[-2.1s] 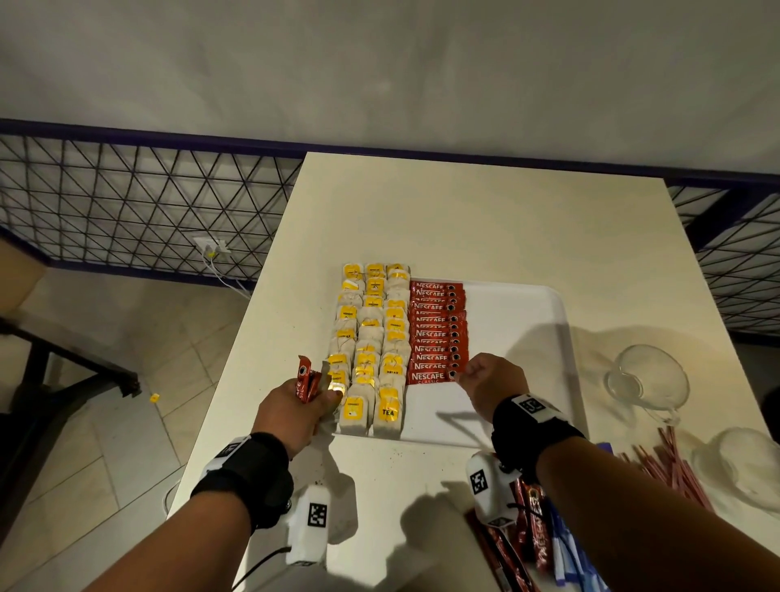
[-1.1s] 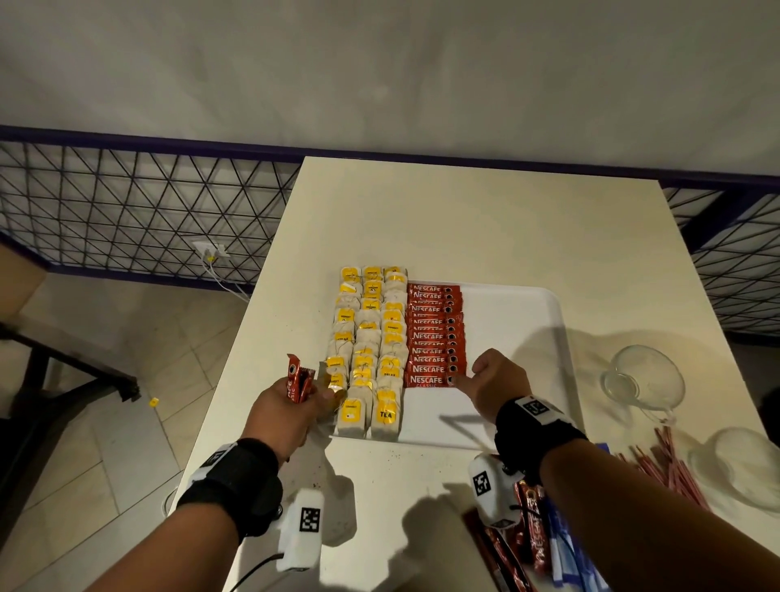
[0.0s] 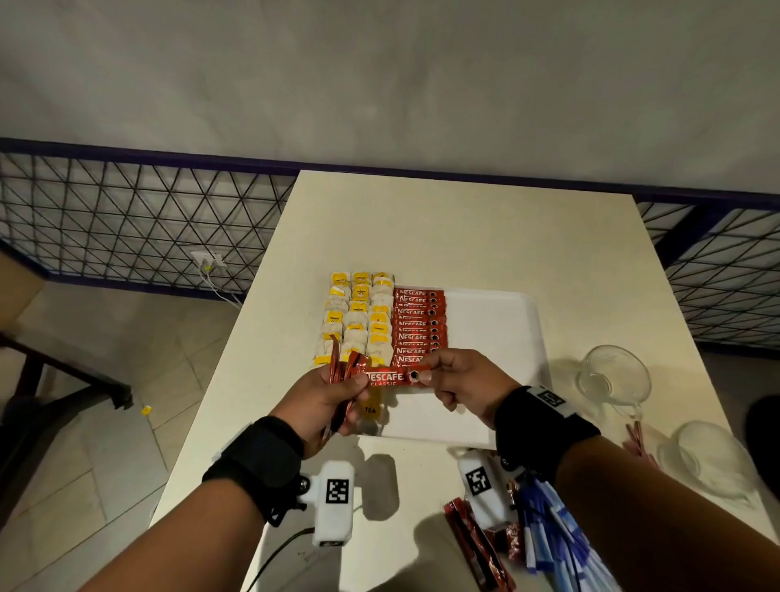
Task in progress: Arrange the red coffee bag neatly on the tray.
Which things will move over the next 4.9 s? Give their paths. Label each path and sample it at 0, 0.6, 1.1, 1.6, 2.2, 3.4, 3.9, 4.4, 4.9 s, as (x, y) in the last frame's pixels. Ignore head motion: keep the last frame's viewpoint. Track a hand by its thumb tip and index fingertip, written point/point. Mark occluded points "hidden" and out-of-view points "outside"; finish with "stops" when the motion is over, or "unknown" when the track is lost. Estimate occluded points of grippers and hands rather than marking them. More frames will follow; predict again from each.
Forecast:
red Nescafe coffee sachet: (392, 377) (416, 395) (418, 391) (414, 387) stops
red Nescafe coffee sachet: hidden hidden hidden hidden hidden (348, 402) (386, 369) (395, 375) (419, 403)
small bunch of red coffee sachets: (341, 377) (298, 383) (299, 382) (300, 383) (302, 384) (329, 398) (330, 370) (331, 367) (281, 382)
left hand: (365, 377)/(362, 388) (315, 393)/(312, 406) (314, 392)/(312, 405) (315, 393)/(315, 405) (318, 394)/(317, 406) (355, 408)/(363, 400) (356, 364)/(354, 386) (358, 377)/(357, 375) (305, 393)/(309, 395)
right hand: (420, 376)/(419, 376) (436, 391)/(440, 390) (441, 386)/(446, 386) (432, 383)/(442, 385) (434, 383)/(445, 375) (400, 365)/(401, 363) (411, 366)/(410, 360) (421, 373)/(421, 369) (440, 398)/(446, 400)

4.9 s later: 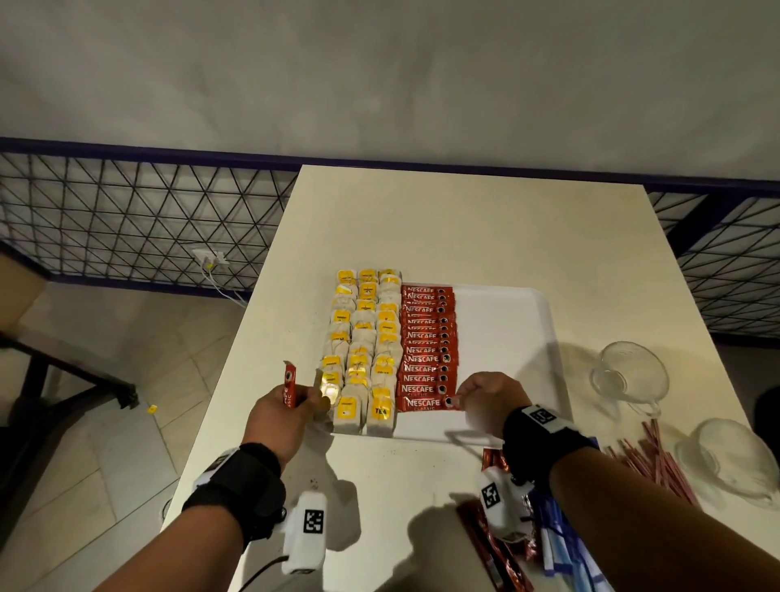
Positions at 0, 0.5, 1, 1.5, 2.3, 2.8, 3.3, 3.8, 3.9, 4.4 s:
red Nescafe coffee sachet: hidden hidden hidden hidden (401, 386) (424, 388) (427, 412) stops
small bunch of red coffee sachets: (290, 385) (297, 390) (296, 389) (283, 383) (368, 374) (355, 377) (305, 395) stops
left hand: (315, 394)/(319, 397) (313, 408)/(308, 408) (314, 408)/(310, 408) (312, 396)/(306, 407) (392, 386)/(402, 390) (372, 383)/(373, 400) (314, 396)/(316, 414) stops
right hand: (452, 398)/(458, 399) (447, 392)/(455, 394) (446, 388)/(453, 391) (443, 389)/(454, 389) (430, 375)/(427, 377) (443, 384)/(443, 388) (448, 406)/(457, 408) (440, 405)/(454, 394) (441, 406)/(453, 397) (442, 407)/(457, 400)

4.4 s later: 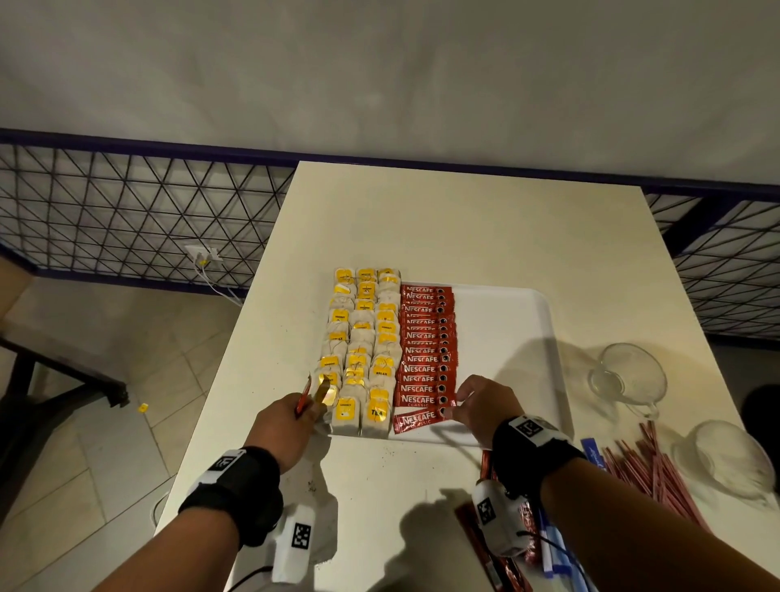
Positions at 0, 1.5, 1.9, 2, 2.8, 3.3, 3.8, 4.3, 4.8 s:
red Nescafe coffee sachet: (423, 417) (422, 408) (433, 406) (436, 406) (444, 402) (438, 411) stops
small bunch of red coffee sachets: (302, 398) (339, 381) (421, 426) (425, 426) (446, 427) (443, 416) (443, 413) (429, 425) (429, 425)
larger bunch of red coffee sachets: (495, 537) (495, 537) (495, 537) (495, 537) (495, 537) (495, 537) (495, 537) (512, 525) (499, 509)
left hand: (316, 400)/(314, 419) (332, 384)/(340, 393) (409, 400)/(413, 405) (409, 401)/(414, 406) (432, 416)/(424, 405) (417, 405)/(419, 398) (415, 406)/(420, 395) (484, 556)/(493, 549) (461, 573)/(463, 559)
right hand: (441, 409)/(456, 401) (443, 398)/(460, 406) (448, 403)/(456, 407) (449, 404)/(457, 410) (453, 400)/(455, 407) (453, 397)/(456, 405) (470, 381)/(483, 406) (545, 479)/(532, 481) (543, 514)/(538, 513)

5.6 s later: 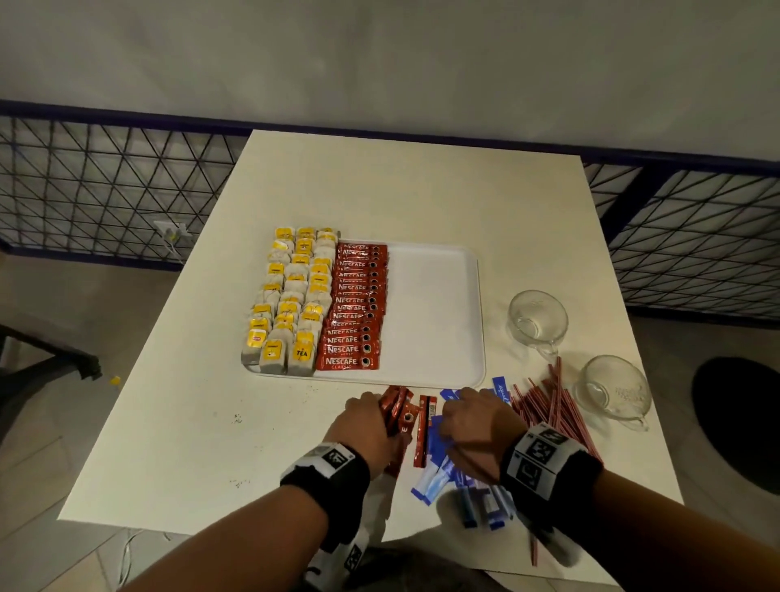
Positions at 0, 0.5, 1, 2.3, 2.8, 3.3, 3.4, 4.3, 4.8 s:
larger bunch of red coffee sachets: (402, 422) (411, 411) (384, 405) (293, 335) (308, 345) (274, 338) (274, 339) (287, 332) (308, 342)
red Nescafe coffee sachet: hidden hidden hidden (335, 322) (338, 371) (344, 365) (343, 364) (342, 347) (344, 348)
left hand: (411, 432)/(379, 407) (425, 425)/(385, 397) (376, 416)/(370, 410) (308, 323)/(315, 327) (329, 346)/(328, 353) (286, 339)/(287, 349) (286, 338)/(286, 348) (298, 332)/(296, 342) (307, 350)/(308, 351)
right hand: (447, 437)/(450, 431) (456, 448)/(438, 437) (441, 442)/(431, 424) (335, 313)/(337, 314) (322, 367)/(329, 325) (361, 361)/(356, 353) (358, 367)/(357, 359) (357, 339)/(356, 341) (351, 344)/(352, 330)

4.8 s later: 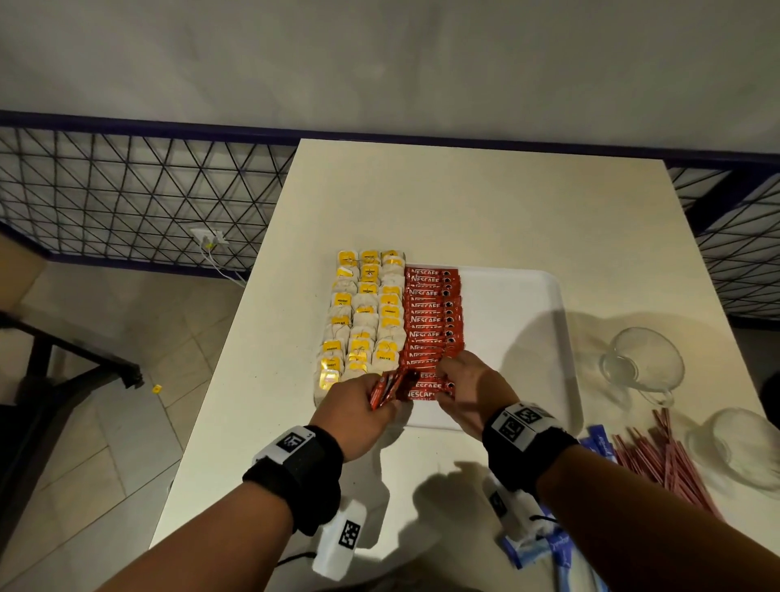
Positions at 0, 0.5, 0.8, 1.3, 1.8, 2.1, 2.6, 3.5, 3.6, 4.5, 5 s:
larger bunch of red coffee sachets: (389, 388) (419, 396) (418, 397) (417, 404) (422, 399) (426, 399) (425, 397) (385, 393) (381, 392) (357, 370) (395, 399)
red Nescafe coffee sachet: (427, 393) (426, 389) (425, 387) (424, 383) (433, 375) (440, 377) (431, 375) hidden hidden hidden hidden
red Nescafe coffee sachet: hidden hidden hidden hidden hidden hidden hidden (399, 384) (401, 381) (417, 411) (423, 407)
left hand: (392, 400)/(392, 401) (425, 409)/(424, 398) (428, 408)/(423, 397) (428, 414)/(422, 401) (429, 410)/(424, 395) (435, 413)/(429, 397) (430, 409)/(427, 393) (423, 413)/(417, 399) (419, 410)/(415, 397) (382, 382)/(371, 377) (421, 416)/(403, 411)
right hand: (435, 390)/(432, 371) (433, 396)/(425, 378) (434, 391)/(430, 377) (426, 392)/(429, 371) (436, 390)/(444, 368) (438, 390)/(472, 375) (437, 386)/(457, 382) (406, 378)/(417, 365) (411, 378)/(423, 368) (434, 403)/(432, 405) (430, 394)/(430, 391)

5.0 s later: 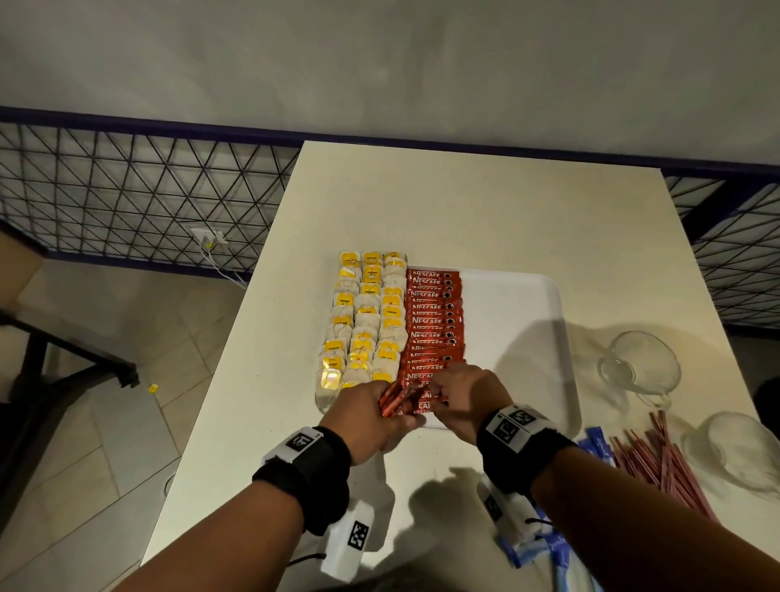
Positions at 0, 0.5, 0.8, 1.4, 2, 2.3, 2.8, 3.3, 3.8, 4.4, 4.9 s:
larger bunch of red coffee sachets: (397, 398) (410, 404) (409, 403) (384, 404) (380, 376) (393, 378) (376, 366) (345, 375) (345, 378) (349, 377) (357, 380)
red Nescafe coffee sachet: (424, 406) (430, 407) (430, 406) (434, 408) (439, 411) hidden hidden hidden hidden hidden hidden
red Nescafe coffee sachet: hidden hidden hidden hidden (410, 398) (424, 387) (431, 402) (416, 413) (417, 415) (414, 403) (416, 406)
left hand: (423, 415)/(405, 410) (434, 426)/(415, 418) (430, 423)/(415, 414) (408, 386)/(408, 402) (414, 396)/(402, 386) (429, 386)/(415, 381) (406, 388)/(394, 379) (367, 394)/(361, 387) (367, 398)/(359, 391) (371, 397)/(363, 390) (365, 393)/(368, 391)
right hand: (431, 394)/(431, 391) (432, 397)/(429, 385) (432, 393)/(432, 387) (420, 387)/(431, 391) (429, 370)/(439, 367) (426, 378)/(431, 378) (430, 392)/(425, 379) (429, 395)/(412, 400) (423, 411)/(420, 388) (422, 399)/(419, 381) (410, 390)/(416, 371)

